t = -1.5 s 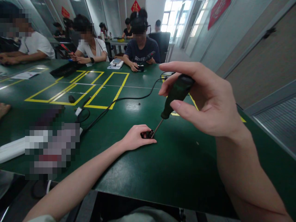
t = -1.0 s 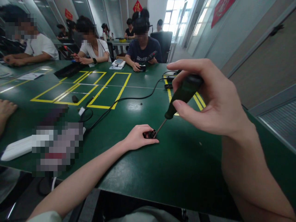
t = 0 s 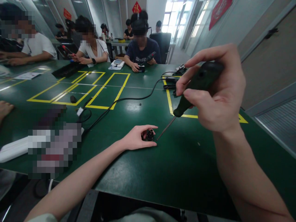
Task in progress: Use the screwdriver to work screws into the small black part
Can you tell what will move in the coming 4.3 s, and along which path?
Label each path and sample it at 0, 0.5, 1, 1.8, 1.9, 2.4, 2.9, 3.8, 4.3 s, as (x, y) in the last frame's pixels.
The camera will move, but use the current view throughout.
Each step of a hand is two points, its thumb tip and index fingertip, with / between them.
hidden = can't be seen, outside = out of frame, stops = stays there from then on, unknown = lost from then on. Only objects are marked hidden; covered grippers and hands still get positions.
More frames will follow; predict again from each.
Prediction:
dark green-handled screwdriver: (190, 97) (183, 101) (179, 104) (175, 101) (173, 100) (177, 102) (172, 101) (178, 108) (181, 106)
left hand: (157, 146)/(157, 131) (161, 149)/(152, 137) (161, 146)/(150, 140) stops
right hand: (180, 93)/(189, 75) (172, 101)/(179, 84) (161, 106)/(171, 89) (162, 107)/(168, 73) (169, 104)/(168, 77) (171, 107)/(160, 84) (167, 107)/(158, 76) (176, 101)/(172, 98) (160, 99)/(188, 98)

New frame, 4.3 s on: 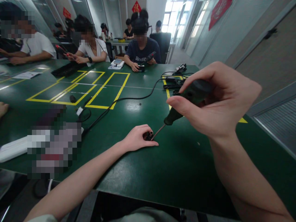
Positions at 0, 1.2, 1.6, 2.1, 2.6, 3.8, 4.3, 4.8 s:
dark green-handled screwdriver: (179, 107) (172, 103) (169, 104) (185, 101) (178, 107) (176, 108) (174, 108) (171, 101)
left hand: (159, 146)/(150, 139) (160, 146)/(150, 139) (160, 145)/(149, 138) (157, 149)/(156, 141) (162, 150)/(148, 140) stops
right hand: (159, 100)/(186, 100) (170, 97)/(170, 83) (159, 109)/(156, 83) (186, 93)/(184, 81) (179, 102)/(174, 89) (175, 106)/(168, 94) (158, 111)/(158, 74) (160, 102)/(158, 78)

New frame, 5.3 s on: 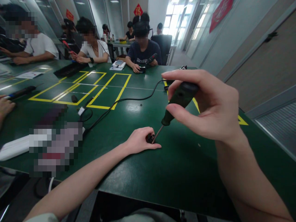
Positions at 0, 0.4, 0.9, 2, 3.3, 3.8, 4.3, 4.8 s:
dark green-handled screwdriver: (174, 105) (176, 105) (175, 105) (176, 109) (209, 92) (179, 105) (173, 111) (176, 110)
small black part: (150, 138) (150, 138) (150, 138) (150, 138) (147, 136) (109, 102) (105, 104) (102, 105)
left hand: (162, 148)/(150, 140) (162, 148)/(149, 141) (161, 147)/(149, 141) (161, 147)/(150, 140) (156, 143)/(151, 139) (118, 105)/(112, 102) unknown
right hand: (166, 109)/(160, 82) (161, 107)/(162, 82) (162, 110)/(157, 82) (165, 116)/(172, 105) (200, 62)/(192, 76) (162, 88)/(161, 93) (152, 99)/(156, 99) (155, 97)/(157, 96)

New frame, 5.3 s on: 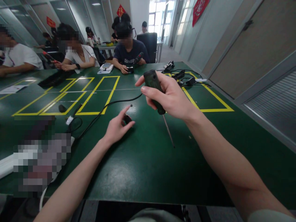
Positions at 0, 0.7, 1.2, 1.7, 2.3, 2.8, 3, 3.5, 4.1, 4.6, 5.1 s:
dark green-handled screwdriver: (159, 103) (159, 102) (159, 102) (159, 101) (153, 98) (153, 98) (149, 101) (146, 103) (146, 102) (145, 106) (144, 106)
small black part: (127, 120) (144, 135) (144, 135) (140, 133) stops
left hand: (132, 122)/(128, 106) (150, 145)/(151, 135) (150, 144)/(147, 132) (147, 143)/(146, 134) (149, 143)/(146, 135) (150, 144)/(145, 136) (151, 143)/(146, 136) (150, 142)/(145, 136) stops
right hand: (135, 89)/(139, 89) (138, 87)/(139, 86) (138, 85)/(141, 85) (140, 82)/(142, 84) (139, 83)/(143, 81) (140, 83)/(143, 80) (134, 93)/(137, 88) (131, 105)/(133, 94) (131, 109)/(140, 78) (129, 107)/(133, 78) (137, 100)/(134, 79)

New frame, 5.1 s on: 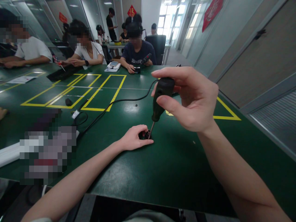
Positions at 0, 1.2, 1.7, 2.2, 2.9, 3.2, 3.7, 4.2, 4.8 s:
dark green-handled screwdriver: (159, 107) (161, 102) (159, 101) (160, 101) (160, 102) stops
right hand: (154, 101)/(151, 79) (151, 99)/(151, 72) (151, 98)/(151, 75) (150, 100)/(149, 73) (149, 103)/(151, 65) (149, 103)/(149, 76) (151, 105)/(148, 75) (150, 102)/(150, 74) (151, 104)/(149, 78)

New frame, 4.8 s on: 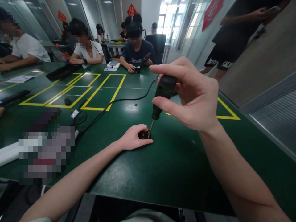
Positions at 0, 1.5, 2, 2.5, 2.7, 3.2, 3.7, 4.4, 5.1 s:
dark green-handled screwdriver: (160, 102) (159, 103) (164, 104) (158, 105) (157, 105) (162, 98) (159, 101) (181, 97) (163, 101)
right hand: (151, 103)/(148, 77) (156, 98)/(150, 75) (144, 105)/(157, 82) (147, 109)/(159, 82) (147, 108)/(157, 81) (165, 80)/(157, 73) (153, 96)/(152, 67) (183, 81)/(184, 45) (159, 98)/(155, 67)

